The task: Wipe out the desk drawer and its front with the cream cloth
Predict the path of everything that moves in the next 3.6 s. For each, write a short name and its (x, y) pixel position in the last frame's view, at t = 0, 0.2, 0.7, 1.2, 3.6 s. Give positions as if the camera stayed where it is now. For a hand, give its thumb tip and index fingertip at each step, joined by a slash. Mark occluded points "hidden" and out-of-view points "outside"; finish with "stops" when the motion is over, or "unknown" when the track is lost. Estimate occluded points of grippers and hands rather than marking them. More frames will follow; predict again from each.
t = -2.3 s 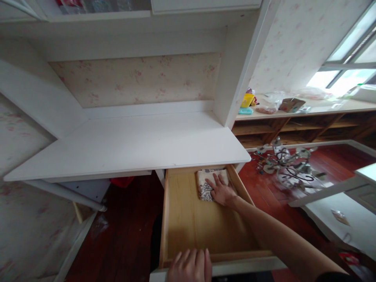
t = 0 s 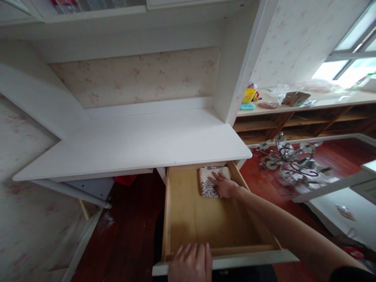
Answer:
cream patterned cloth: (213, 181) (213, 183) (223, 217) (191, 212) (236, 213)
right hand: (216, 190)/(207, 186) (217, 192)/(209, 187) (230, 240)/(215, 221) (212, 227)/(190, 217) (242, 221)/(242, 215)

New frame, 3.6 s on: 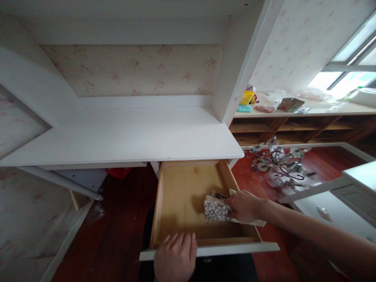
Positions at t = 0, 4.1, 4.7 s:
cream patterned cloth: (224, 208) (233, 212) (243, 210)
left hand: (190, 236)/(190, 247) (181, 239)/(184, 243) (184, 241)/(184, 247)
right hand: (229, 216)/(229, 210) (239, 206)/(232, 204) (258, 231)/(237, 220)

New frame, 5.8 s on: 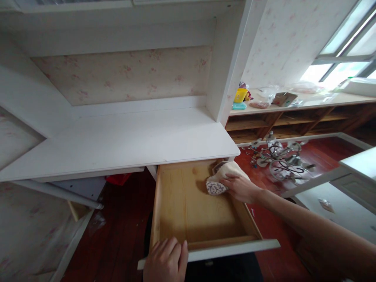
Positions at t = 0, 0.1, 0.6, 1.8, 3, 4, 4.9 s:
cream patterned cloth: (224, 177) (229, 186) (252, 206) (222, 207) (246, 196) (209, 173) (187, 168)
wooden drawer with white front: (199, 208) (198, 207) (196, 198) (195, 192) (192, 168) (186, 164) (186, 164)
left hand: (183, 242)/(181, 255) (183, 242)/(181, 254) (182, 229)/(181, 240) (195, 256)/(199, 251) (185, 180)/(186, 170) (148, 146)/(147, 143) (148, 147)/(147, 144)
right hand: (229, 190)/(221, 186) (235, 201)/(225, 197) (261, 212)/(250, 201) (224, 229)/(210, 212) (252, 194)/(246, 190) (205, 170)/(207, 167) (186, 165)/(186, 162)

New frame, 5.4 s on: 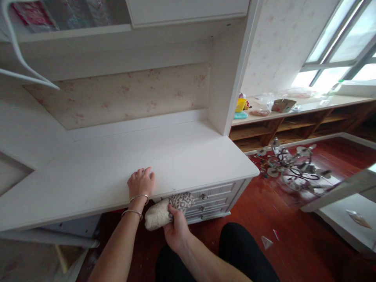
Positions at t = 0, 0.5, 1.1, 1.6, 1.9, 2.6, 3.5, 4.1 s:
cream patterned cloth: (167, 210) (210, 206) (225, 194) (170, 208) (180, 210) (236, 190) (181, 210) (230, 193)
right hand: (170, 204)/(169, 200) (208, 201)/(206, 195) (225, 190)/(220, 184) (176, 201)/(168, 200) (183, 204)/(179, 201) (235, 188)/(233, 182) (184, 206)/(181, 201) (229, 192)/(227, 186)

